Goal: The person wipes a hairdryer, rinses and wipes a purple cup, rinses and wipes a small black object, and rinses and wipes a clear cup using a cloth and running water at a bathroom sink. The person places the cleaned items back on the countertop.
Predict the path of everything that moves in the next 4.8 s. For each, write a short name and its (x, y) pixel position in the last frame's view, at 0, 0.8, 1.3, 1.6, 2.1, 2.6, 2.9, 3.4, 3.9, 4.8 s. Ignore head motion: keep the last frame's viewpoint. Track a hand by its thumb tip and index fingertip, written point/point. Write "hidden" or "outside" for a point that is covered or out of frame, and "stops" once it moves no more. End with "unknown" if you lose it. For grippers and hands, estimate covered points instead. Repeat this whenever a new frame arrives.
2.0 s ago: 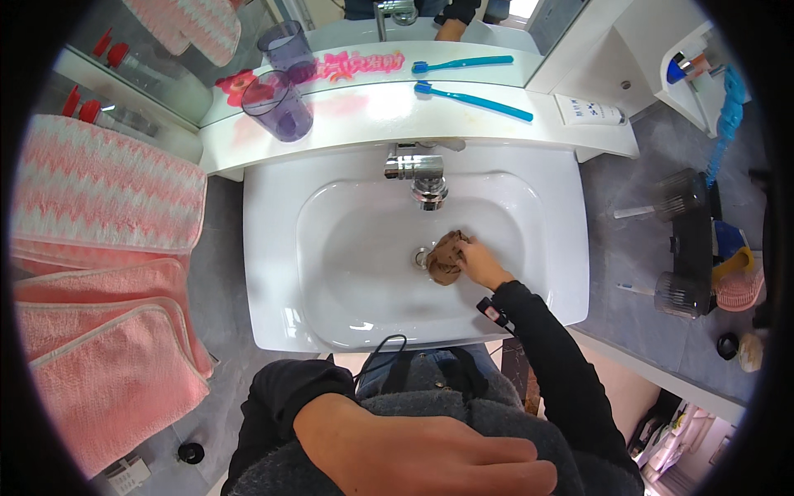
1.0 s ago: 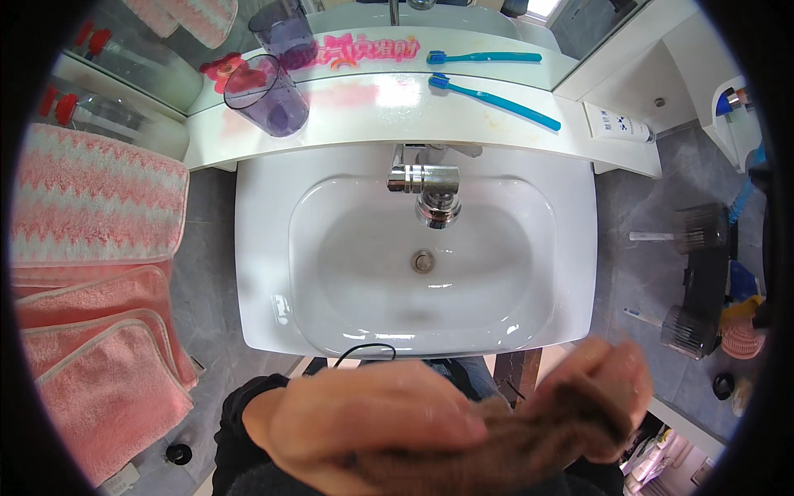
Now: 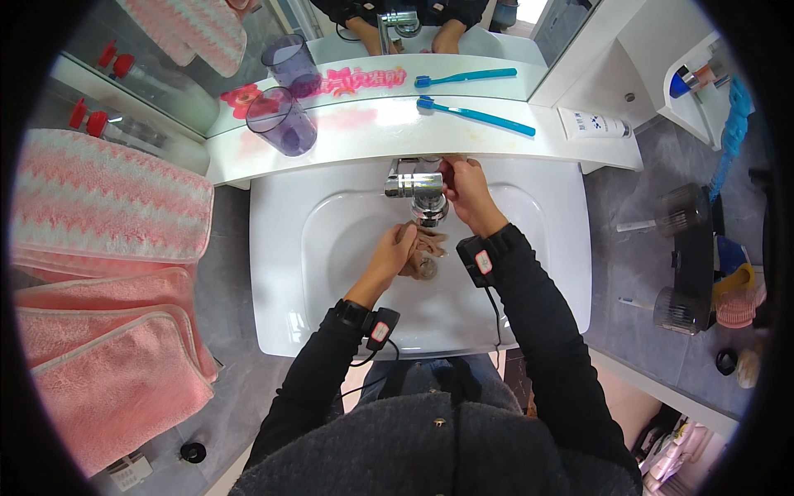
brown cloth: (422, 249) (425, 231) (426, 248) (435, 248) (422, 247) (422, 245) (421, 243) (421, 240) (413, 248) (426, 243)
left hand: (413, 228)/(414, 234) (424, 210)/(424, 220) (420, 261)/(417, 246) (437, 271)/(436, 263) (395, 240)/(404, 241) (430, 246)/(425, 257) (426, 239)/(422, 255) (413, 244)/(408, 219) (414, 244)/(402, 231) (381, 238)/(375, 234)
right hand: (445, 149)/(442, 166) (432, 153)/(431, 164) (444, 226)/(434, 215) (445, 224)/(433, 228) (453, 229)/(441, 233) (437, 234)/(428, 250) (434, 229)/(427, 249) (440, 235)/(425, 226) (449, 229)/(450, 226) (467, 237)/(466, 233)

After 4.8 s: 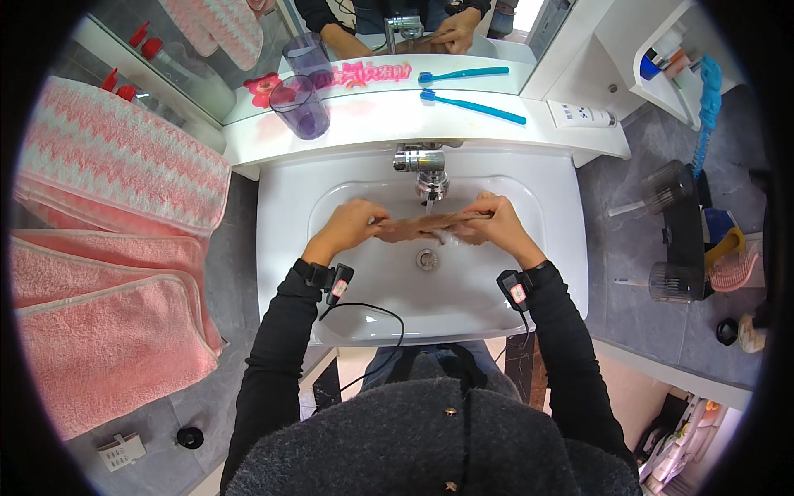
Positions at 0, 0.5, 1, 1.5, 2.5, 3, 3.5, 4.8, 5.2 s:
brown cloth: (428, 228) (429, 225) (437, 215) (434, 231) (448, 267) hidden hidden hidden hidden
left hand: (386, 224)/(379, 221) (423, 232)/(425, 205) (440, 224)/(438, 216) (434, 251)/(432, 229) (469, 247)/(476, 242) (438, 223)/(439, 237) (410, 245)/(411, 251) (315, 215)/(299, 187) (336, 132)/(288, 105)
right hand: (467, 222)/(466, 219) (445, 196)/(441, 194) (463, 181)/(455, 152) (453, 222)/(450, 222) (425, 280)/(430, 281) (415, 273)/(418, 268) (417, 285)/(420, 281) (462, 243)/(469, 239) (500, 129)/(495, 113)

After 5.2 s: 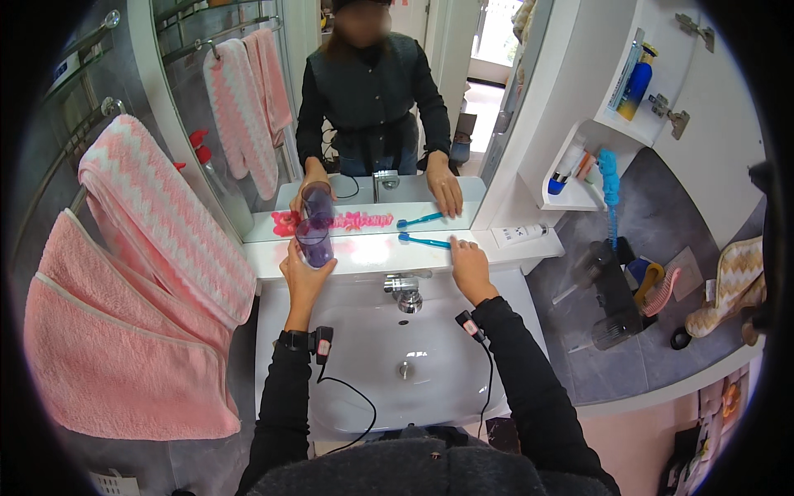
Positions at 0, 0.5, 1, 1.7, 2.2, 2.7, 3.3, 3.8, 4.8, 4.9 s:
brown cloth: hidden hidden hidden (290, 354) (290, 354) (290, 354) (290, 354) (290, 354) (327, 352) (338, 349)
translucent purple cup: (315, 244) (313, 243) (319, 258) (410, 350) (463, 360) (529, 378) (514, 401) (521, 381) (482, 383) (484, 382)
blue toothbrush: (434, 243) (455, 292) (489, 322) (503, 324) (489, 351) (544, 351) (520, 382) (527, 368) (492, 343) (494, 344)
left hand: (334, 263)/(296, 236) (332, 259)/(304, 239) (335, 275)/(310, 250) (406, 374)/(400, 335) (456, 388)/(454, 358) (537, 332)/(535, 332) (594, 302)/(591, 308) (585, 309)/(580, 314) (318, 359)/(310, 357) (326, 355)/(317, 353)
right hand: (457, 256)/(453, 244) (483, 315)/(477, 297) (517, 334)/(515, 319) (508, 347)/(512, 335) (485, 385)/(491, 364) (499, 397)/(522, 371) (484, 410)/(502, 388) (489, 402)/(510, 380) (463, 406)/(480, 376) (464, 407)/(482, 377)

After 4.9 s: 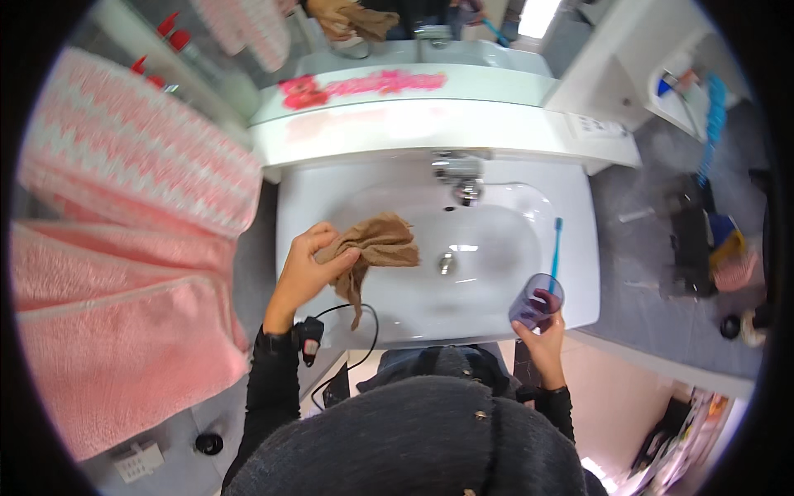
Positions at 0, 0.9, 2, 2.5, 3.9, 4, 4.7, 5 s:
brown cloth: (370, 248) (697, 216) (698, 243) (675, 221) (639, 260) (643, 260) stops
translucent purple cup: (537, 303) (589, 347) (583, 350) (586, 355) (605, 360) (605, 359) (601, 354) (598, 354)
blue toothbrush: (555, 257) (605, 305) (602, 310) (608, 314) (628, 306) (629, 306) (624, 303) (620, 304)
left hand: (354, 257)/(343, 253) (691, 245)/(694, 228) (681, 259)/(687, 258) (673, 206)/(671, 195) (649, 227)/(651, 236) (659, 230)/(658, 240) (665, 237)/(656, 250) (662, 239)/(657, 248)
right hand: (510, 326)/(534, 293) (570, 363)/(586, 334) (563, 364)/(583, 338) (564, 367)/(588, 340) (580, 370)/(605, 336) (581, 369)/(605, 336) (576, 365)/(601, 333) (573, 365)/(600, 332)

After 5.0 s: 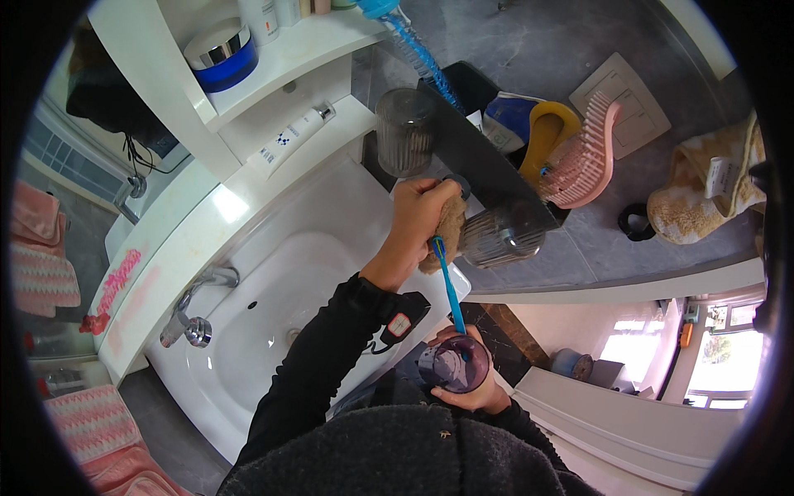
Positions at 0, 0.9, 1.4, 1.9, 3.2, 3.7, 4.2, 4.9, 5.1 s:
brown cloth: (447, 228) (447, 245) (447, 243) (449, 241) (447, 241) (445, 240) (369, 302) (295, 368) (291, 373)
translucent purple cup: (454, 363) (507, 340) (504, 278) (503, 279) (506, 273) (502, 274) (515, 276) (435, 362) (436, 325)
blue toothbrush: (450, 291) (481, 212) (477, 175) (480, 187) (497, 182) (485, 185) (505, 170) (428, 286) (433, 273)
small black plastic clip: (459, 186) (457, 185) (456, 185) (456, 189) (455, 193) (450, 195) (388, 250) (296, 316) (289, 324)
left hand: (455, 185)/(456, 198) (466, 179)/(461, 188) (464, 183)/(460, 192) (459, 186)/(460, 198) (459, 190)/(464, 200) (453, 199)/(452, 217) (389, 246)/(397, 264) (283, 319)/(297, 333) (275, 326)/(289, 339)
right hand: (430, 391)/(440, 342) (498, 340)/(508, 278) (498, 315)/(501, 237) (499, 321)/(506, 241) (500, 313)/(507, 236) (495, 320)/(504, 238) (503, 314)/(509, 226) (445, 360)/(438, 328) (435, 332)/(434, 303)

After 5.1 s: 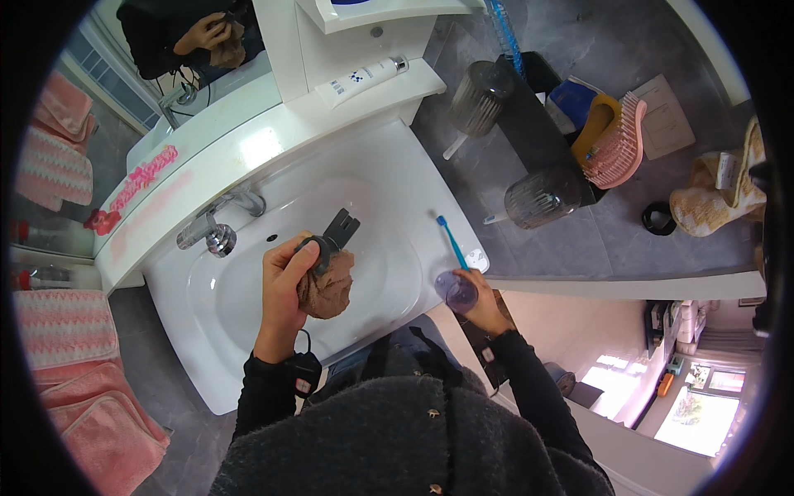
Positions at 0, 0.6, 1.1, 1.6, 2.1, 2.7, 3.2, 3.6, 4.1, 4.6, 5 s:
brown cloth: (328, 286) (328, 283) (354, 309) (356, 377) (219, 396) (198, 378) (161, 363) (175, 345) stops
translucent purple cup: (455, 290) (447, 271) (447, 271) (447, 271) (447, 271) (447, 271) (447, 271) (447, 271) (447, 271) (447, 271) hidden
blue toothbrush: (454, 247) (480, 278) (466, 277) (478, 275) stops
small black plastic clip: (331, 241) (338, 237) (379, 261) (384, 316) (291, 353) (269, 331) (298, 308) (294, 306) (277, 313) (280, 287) (270, 263)
chrome faucet handle: (203, 226) (203, 226) (203, 226) (203, 226) (203, 226) (203, 226) (203, 226) (203, 226) (203, 226) (203, 226) (257, 191)
left hand: (313, 243)/(323, 260) (326, 241)/(336, 257) (367, 267)/(375, 280) (363, 329)/(360, 330) (270, 364)/(264, 361) (247, 346)/(254, 351) (200, 323)/(194, 322) (230, 312)/(221, 292) (262, 307)/(269, 305) (257, 290)/(271, 264) (257, 247)/(268, 241)
right hand: (449, 301)/(454, 272) (480, 316)/(478, 308) (481, 287)/(487, 265) (392, 314)/(373, 294) (297, 346)/(279, 336) (284, 322)/(272, 312) (298, 291)/(285, 297) (293, 300)/(275, 304) (289, 304)/(267, 336) (285, 300)/(286, 301) (266, 178)/(269, 195)

